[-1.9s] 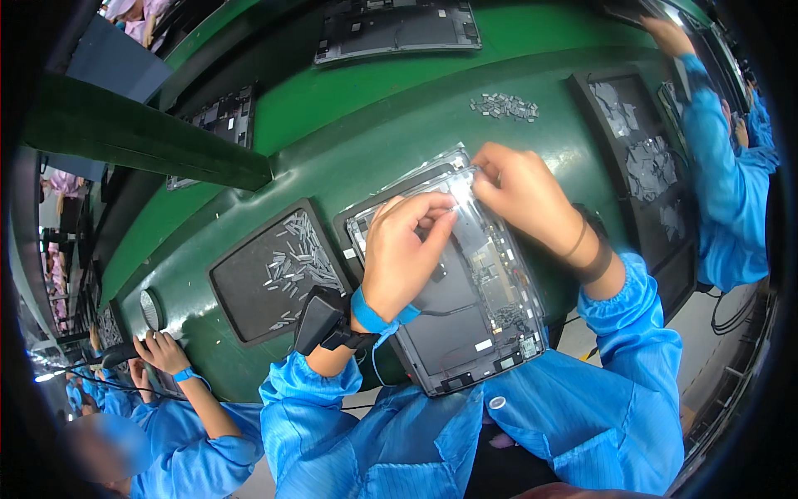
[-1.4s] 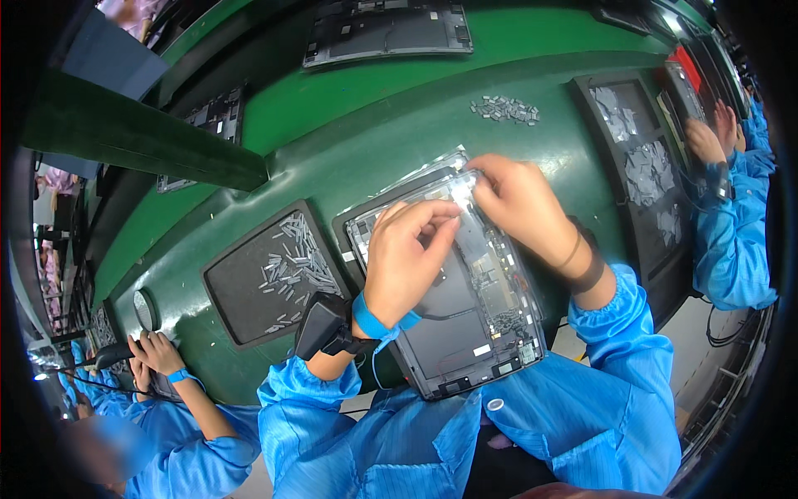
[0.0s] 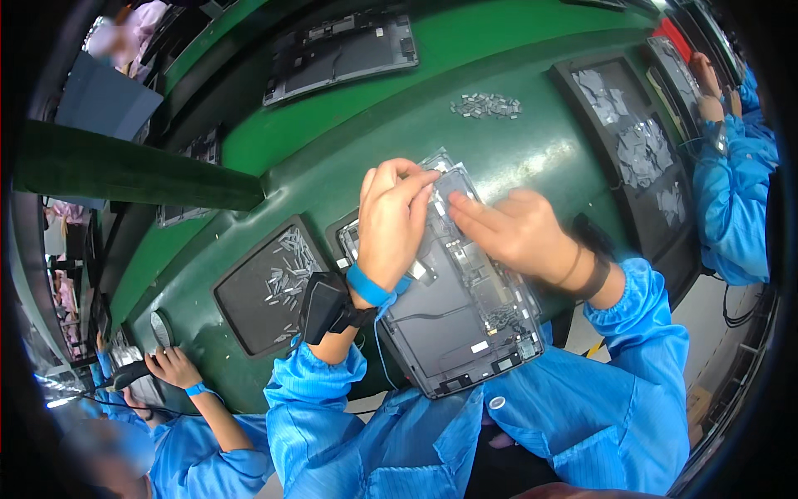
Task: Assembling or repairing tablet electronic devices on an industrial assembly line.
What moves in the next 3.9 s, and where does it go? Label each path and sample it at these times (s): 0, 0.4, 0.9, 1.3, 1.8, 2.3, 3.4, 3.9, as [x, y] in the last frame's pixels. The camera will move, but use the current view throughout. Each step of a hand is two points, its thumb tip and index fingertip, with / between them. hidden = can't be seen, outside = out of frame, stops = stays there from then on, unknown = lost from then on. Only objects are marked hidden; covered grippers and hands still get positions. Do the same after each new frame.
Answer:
gray tablet chassis: [446, 287] [446, 287] [446, 287] [438, 284] [433, 148] [452, 10] [417, 35] [417, 35]
gray tablet chassis: [339, 56] [339, 56] [339, 56] [339, 56] [339, 56] [300, 78] [425, 263] [436, 282]
left hand: [426, 190]/[432, 175] [426, 187]/[432, 172] [394, 257]/[375, 216] [409, 343]/[364, 302] [381, 212]/[369, 186] [302, 99]/[297, 109] [381, 289]/[381, 264] [412, 324]/[389, 322]
right hand: [476, 226]/[463, 214] [480, 221]/[465, 209] [496, 236]/[487, 196] [504, 282]/[500, 236] [599, 196]/[552, 158] outside [462, 105]/[459, 99] [474, 208]/[455, 186]

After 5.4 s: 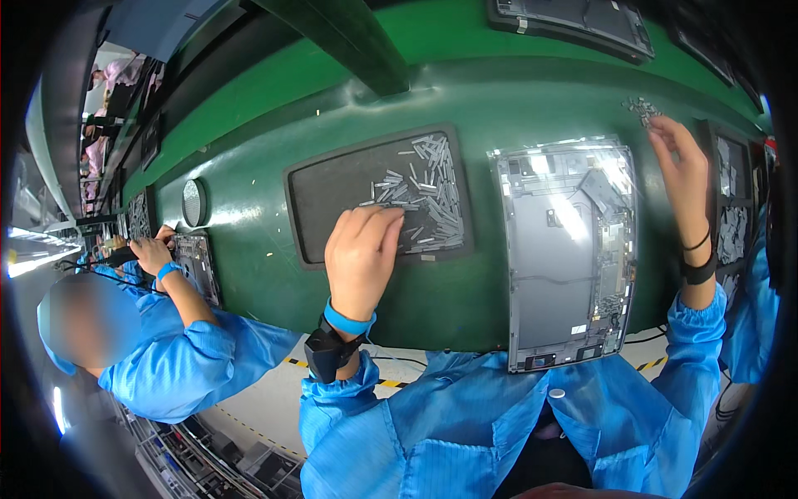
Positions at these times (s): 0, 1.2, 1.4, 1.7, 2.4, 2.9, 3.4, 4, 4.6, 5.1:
small gray strip: [404, 212] [542, 239] [543, 240] [541, 238] [597, 234] [630, 138] [599, 142] [595, 141] hidden hidden
small gray plastic clip: [650, 124] [619, 155] [618, 155] [617, 153] hidden hidden hidden hidden hidden hidden
left hand: [395, 218]/[394, 210] [531, 247]/[533, 231] [530, 249]/[534, 232] [527, 247]/[532, 230] [587, 244]/[580, 200] [570, 152]/[572, 141] [587, 151]/[591, 141] [581, 154]/[581, 147] [568, 192]/[590, 171] [588, 186]/[588, 139]
right hand: [655, 135]/[656, 119] [623, 168]/[623, 156] [623, 161]/[627, 157] [622, 167]/[626, 160] [614, 238]/[605, 222] [641, 150]/[636, 138] [609, 154]/[619, 149] [611, 157]/[619, 155] [612, 221]/[604, 201] [634, 208]/[629, 177]

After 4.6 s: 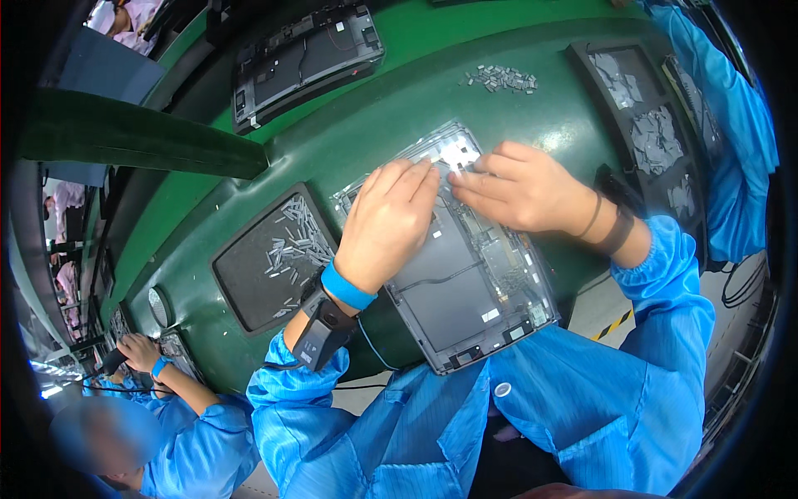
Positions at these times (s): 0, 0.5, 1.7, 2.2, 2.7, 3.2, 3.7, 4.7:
gray tablet chassis: [455, 257] [455, 257] [455, 257] [455, 257] [455, 257] [451, 258] [403, 190] [367, 11]
gray tablet chassis: hidden hidden [430, 1] [430, 1] [430, 1] [430, 1] outside outside
left hand: [425, 196]/[436, 168] [437, 182]/[423, 140] [429, 151]/[428, 138] [432, 148]/[430, 141] [383, 291]/[363, 266] [416, 307]/[408, 272] [362, 243]/[358, 212] [363, 7]/[393, 27]
right hand: [486, 201]/[464, 188] [490, 182]/[471, 155] [483, 182]/[477, 172] [495, 195]/[470, 172] [526, 248]/[525, 208] [543, 216]/[537, 195] outside [608, 38]/[579, 27]

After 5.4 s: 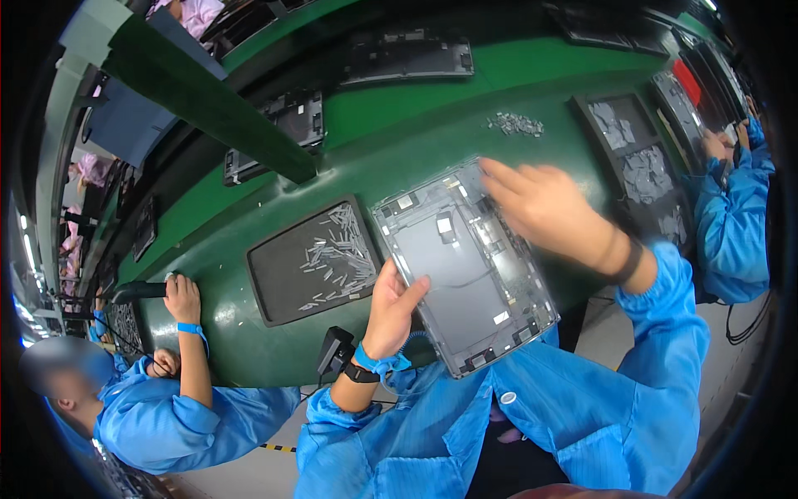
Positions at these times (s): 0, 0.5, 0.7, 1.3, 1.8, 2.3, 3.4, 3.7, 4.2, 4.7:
small gray strip: hidden hidden hidden hidden hidden [329, 253] [437, 253] [435, 250] [454, 224] [473, 158]
small gray plastic clip: hidden hidden hidden hidden hidden [482, 122] [483, 165] [483, 166] hidden hidden
left hand: [428, 280]/[419, 246] [422, 287]/[395, 257] [378, 270]/[376, 263] [323, 276]/[321, 274] [336, 264]/[335, 254] [327, 261]/[323, 260] [431, 264]/[430, 250] [427, 260]/[425, 249] [448, 234]/[434, 216] [444, 199]/[441, 188]
right hand: [508, 203]/[496, 183] [514, 236]/[494, 215] [529, 265]/[518, 253] [513, 132]/[516, 129] [510, 134]/[509, 130] [492, 127]/[489, 123] [490, 171]/[496, 171] [489, 171]/[491, 166] [466, 228]/[456, 216] [487, 161]/[480, 156]

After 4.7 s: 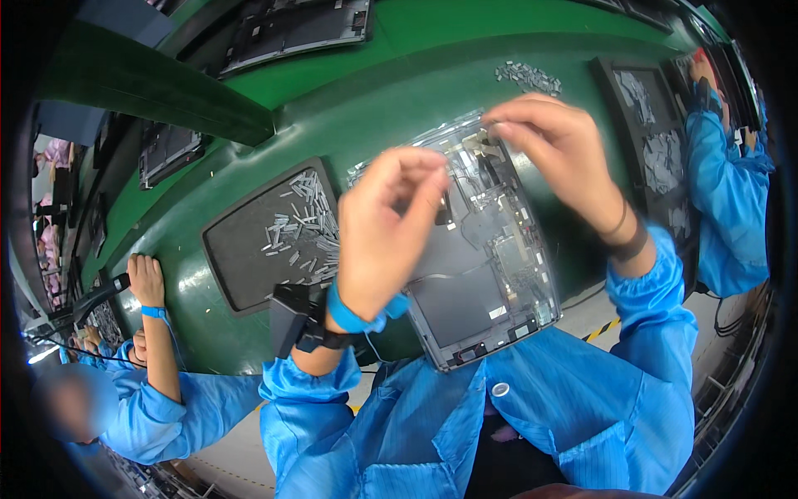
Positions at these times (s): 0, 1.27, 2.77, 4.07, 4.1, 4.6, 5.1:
small gray strip: [483, 122] [464, 121] hidden hidden hidden hidden hidden
left hand: [441, 175]/[436, 159] [444, 146]/[446, 132] [446, 136]/[446, 126] [412, 303]/[384, 263] [412, 302]/[386, 262] [419, 300]/[400, 263] [405, 282]/[397, 238]
right hand: [501, 127]/[491, 118] [501, 146]/[499, 132] [501, 175]/[492, 163] [496, 164]/[500, 121] [480, 152]/[485, 111] [471, 158]/[470, 115] [520, 78]/[505, 55]

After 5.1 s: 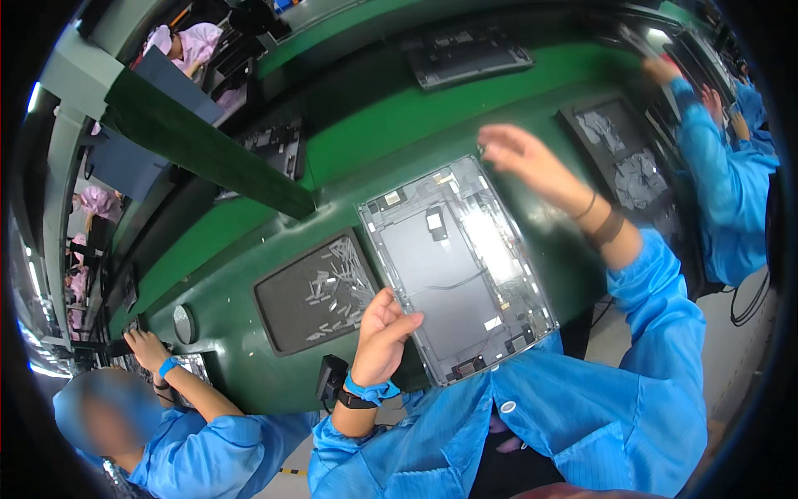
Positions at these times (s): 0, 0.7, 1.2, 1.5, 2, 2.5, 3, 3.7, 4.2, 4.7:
gray tablet chassis: [458, 271] [371, 128] [364, 108] [375, 91] [358, 108] stops
gray tablet chassis: [471, 56] [462, 58] [528, 44] [543, 54] [489, 217] [463, 294] stops
small gray plastic clip: hidden hidden hidden hidden hidden hidden hidden [504, 156] [492, 196] [474, 198]
left hand: [420, 316]/[413, 284] [366, 157]/[368, 152] [377, 121]/[373, 122] [394, 103]/[396, 105] [452, 227]/[440, 198] [433, 307]/[411, 277] [350, 314]/[345, 305] [344, 311]/[342, 305] [346, 296]/[342, 293] [341, 298]/[334, 296]
right hand: [488, 150]/[480, 134] [506, 52]/[522, 52] [569, 31]/[566, 32] [599, 67]/[589, 64] [557, 275]/[538, 255] [479, 226]/[460, 185] [510, 285]/[491, 245] [508, 160]/[510, 156] [502, 191]/[494, 190] [483, 197]/[481, 194]

